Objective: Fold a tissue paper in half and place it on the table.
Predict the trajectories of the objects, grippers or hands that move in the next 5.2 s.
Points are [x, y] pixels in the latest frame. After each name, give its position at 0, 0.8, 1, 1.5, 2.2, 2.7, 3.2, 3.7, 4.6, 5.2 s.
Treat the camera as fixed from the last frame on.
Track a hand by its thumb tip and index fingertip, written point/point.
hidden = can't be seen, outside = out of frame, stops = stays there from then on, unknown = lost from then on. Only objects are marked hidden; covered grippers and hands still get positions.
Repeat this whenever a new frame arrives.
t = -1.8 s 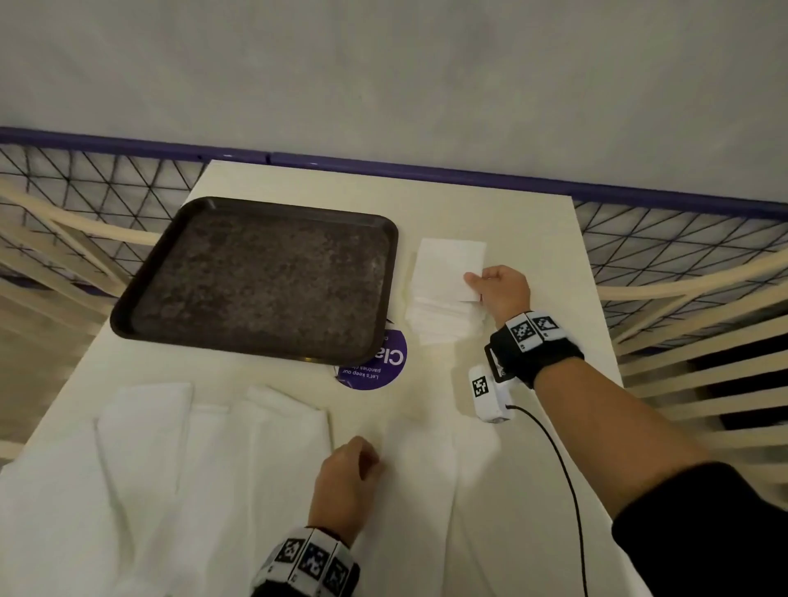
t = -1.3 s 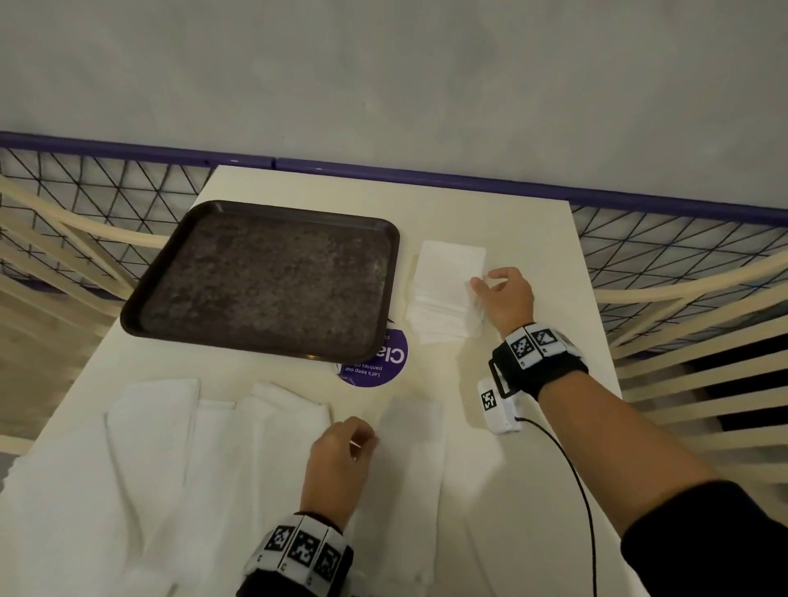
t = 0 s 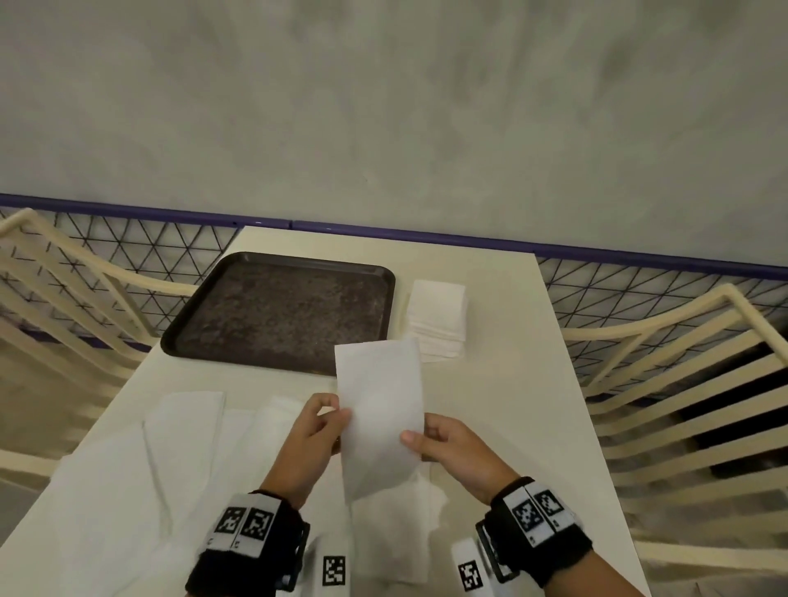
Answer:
white tissue paper: [380, 416] [392, 451] [386, 473] [373, 467] [366, 464] [373, 463] [378, 465] [370, 487] [440, 305] [435, 304]
left hand: [347, 410]/[347, 413] [335, 423]/[367, 417] [336, 431]/[354, 447] [343, 413]/[351, 400] [369, 434]/[369, 417] [353, 431]/[360, 424] [364, 432]/[364, 408] [357, 441]/[361, 448] [382, 449]/[369, 433] [369, 451]/[362, 443]
right hand: [400, 431]/[395, 429] [412, 424]/[392, 421] [424, 428]/[411, 454] [434, 433]/[416, 455] [378, 420]/[372, 427] [381, 418]/[377, 417] [383, 422]/[379, 424] [400, 427]/[397, 430] [462, 308]/[468, 310] [452, 307]/[459, 307]

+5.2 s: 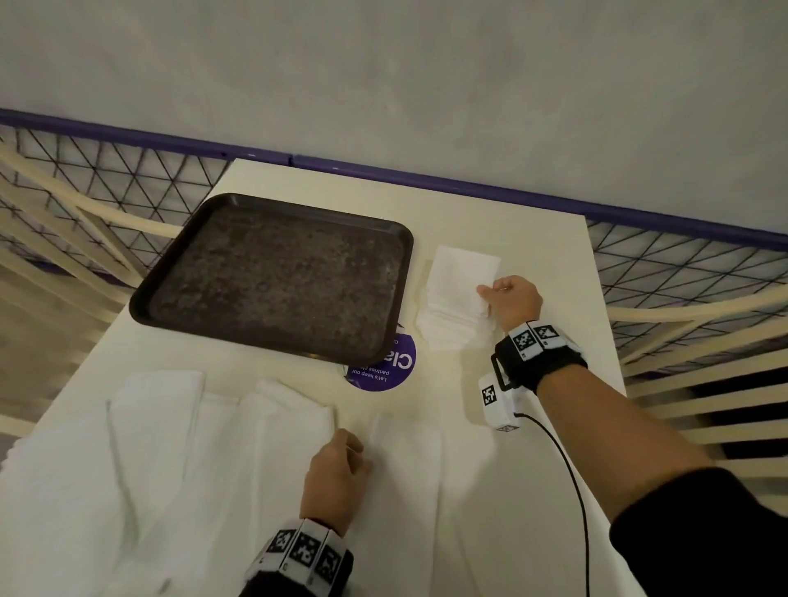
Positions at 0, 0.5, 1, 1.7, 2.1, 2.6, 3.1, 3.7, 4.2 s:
white tissue paper: [399, 502] [390, 463] [384, 444] [419, 432] [397, 451] [389, 478] [383, 516] [377, 525] [373, 502]
white tissue paper: hidden hidden [312, 587] [269, 585] outside stops
left hand: [370, 460]/[362, 452] [364, 436]/[357, 441] [327, 451]/[332, 444] [251, 475]/[259, 481] [367, 509]/[378, 493] [334, 511]/[369, 507] [307, 492]/[347, 497] [348, 514]/[356, 502] [347, 499]/[326, 517]
right hand: [482, 286]/[492, 287] [443, 383]/[443, 399] [418, 446]/[403, 445] [451, 454]/[437, 457] [434, 459]/[415, 458] [418, 520]/[400, 500] [445, 504]/[418, 571] [454, 581]/[414, 503] [401, 496]/[394, 490]

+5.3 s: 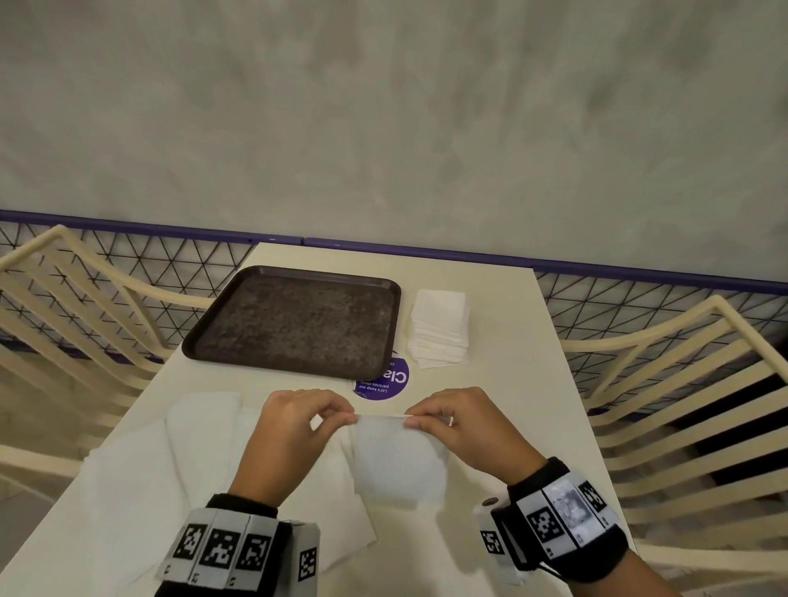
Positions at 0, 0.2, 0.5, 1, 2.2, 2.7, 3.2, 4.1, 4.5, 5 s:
white tissue paper: [399, 459] [396, 455] [382, 458] [385, 441] [440, 310] stops
white tissue paper: [330, 499] [330, 499] [330, 499] [330, 499] [320, 484] [320, 473] [327, 452] [334, 443] [337, 440] [350, 448]
left hand: [362, 418]/[353, 420] [381, 427]/[374, 411] [382, 429]/[380, 441] [370, 409]/[378, 406] [290, 491]/[288, 494] [287, 466]/[292, 472] [295, 437]/[292, 432] [329, 422]/[331, 394] [322, 411]/[325, 405] [319, 402]/[328, 428]
right hand: [405, 420]/[401, 419] [402, 421]/[397, 422] [397, 425]/[405, 429] [404, 438]/[405, 437] [449, 317]/[467, 312] [352, 442]/[357, 442] [345, 438]/[347, 454] [372, 426]/[365, 406] [377, 408]/[378, 407] [380, 396]/[387, 408]

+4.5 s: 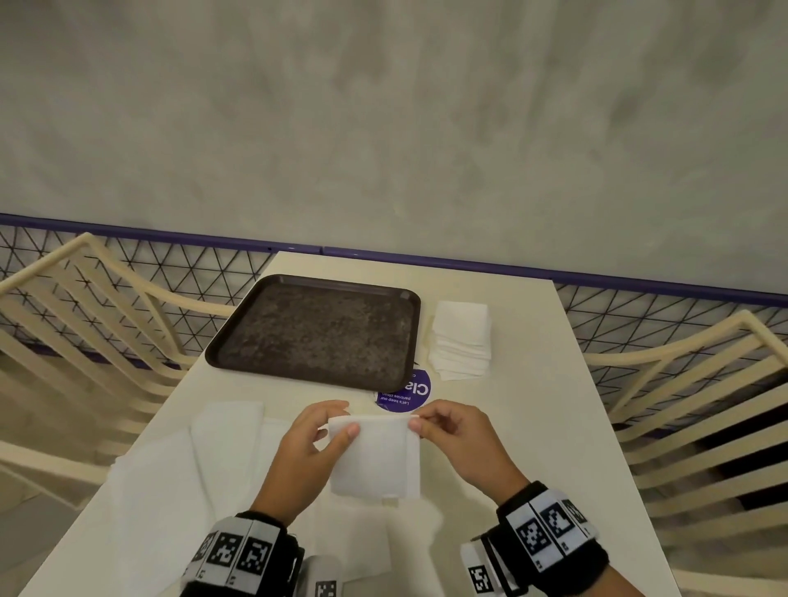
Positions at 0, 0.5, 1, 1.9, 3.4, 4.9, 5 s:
white tissue paper: [374, 457] [387, 464] [386, 460] [393, 464] [414, 426] [460, 323] [460, 323]
left hand: [353, 425]/[356, 418] [351, 415]/[359, 442] [359, 425]/[360, 432] [397, 425]/[388, 429] [384, 398]/[393, 402] [339, 447]/[337, 446] [336, 445]/[335, 440]
right hand: [408, 423]/[409, 422] [411, 410]/[419, 423] [410, 413]/[412, 414] [406, 420]/[406, 421] [441, 414]/[441, 413] [368, 457]/[364, 462] [371, 452]/[363, 452]

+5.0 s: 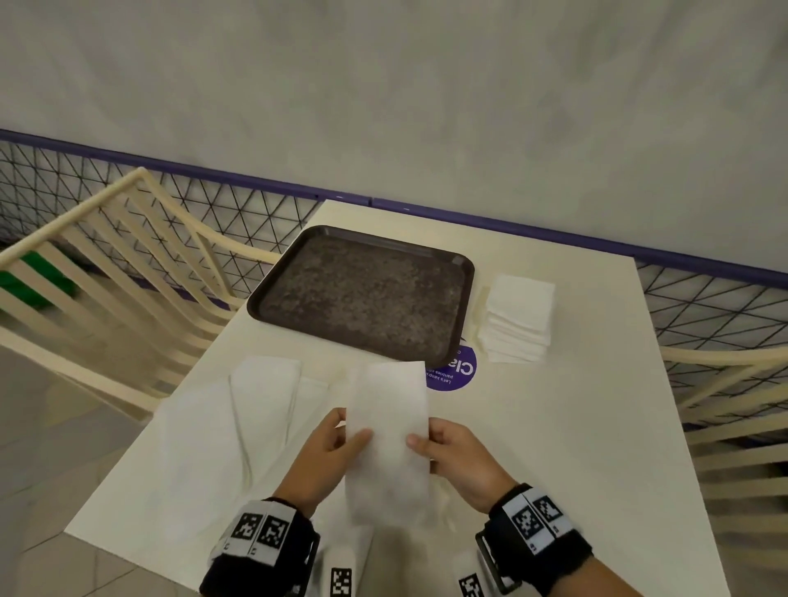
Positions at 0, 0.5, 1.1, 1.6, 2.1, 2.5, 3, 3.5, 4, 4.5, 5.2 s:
white tissue paper: [387, 441] [410, 482] [415, 481] [413, 479] [423, 461] [417, 487] [426, 434] [522, 293] [522, 301] stops
white tissue paper: hidden hidden hidden hidden hidden hidden hidden [351, 484] [351, 484] [354, 441] [441, 450]
white tissue paper: hidden hidden hidden hidden hidden hidden hidden hidden hidden [360, 505] [338, 473]
left hand: [370, 427]/[370, 419] [377, 446]/[383, 457] [366, 388]/[412, 414] [416, 437]/[418, 446] [396, 434]/[395, 436] [439, 462]/[440, 449] [404, 400]/[418, 413] [342, 432]/[338, 425] [336, 462]/[301, 426] [343, 434]/[339, 427] [358, 434]/[329, 406]
right hand: [407, 437]/[398, 433] [447, 435]/[429, 439] [469, 438]/[444, 460] [459, 443]/[449, 411] [454, 428]/[450, 431] [433, 443]/[428, 441] [466, 431]/[468, 432] [550, 306]/[553, 306] [542, 309]/[564, 308] [388, 435]/[406, 432] [460, 433]/[446, 426]

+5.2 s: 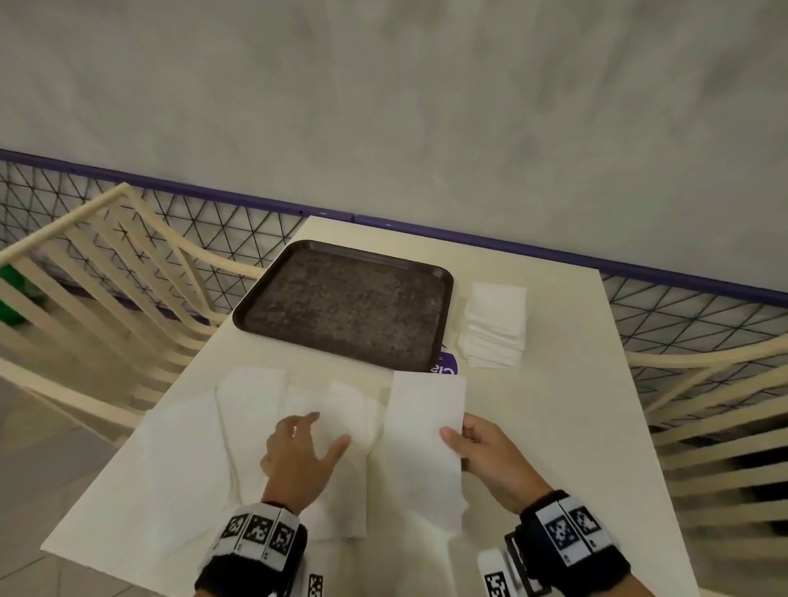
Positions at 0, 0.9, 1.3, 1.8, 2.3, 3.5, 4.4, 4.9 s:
white tissue paper: [425, 448] [412, 441] [420, 470] [425, 463] [413, 454] [408, 454] [436, 397] [498, 298]
left hand: [345, 435]/[316, 411] [384, 418]/[403, 434] [365, 427]/[387, 448] [384, 420]/[404, 409] [384, 384]/[406, 399] [424, 433]/[421, 410] [358, 399]/[365, 403] [328, 469]/[288, 442]
right hand: [442, 430]/[429, 424] [435, 419]/[419, 410] [451, 426]/[445, 437] [451, 420]/[448, 439] [467, 421]/[437, 433] [432, 414]/[430, 419] [468, 389]/[471, 390] [519, 302]/[521, 307]

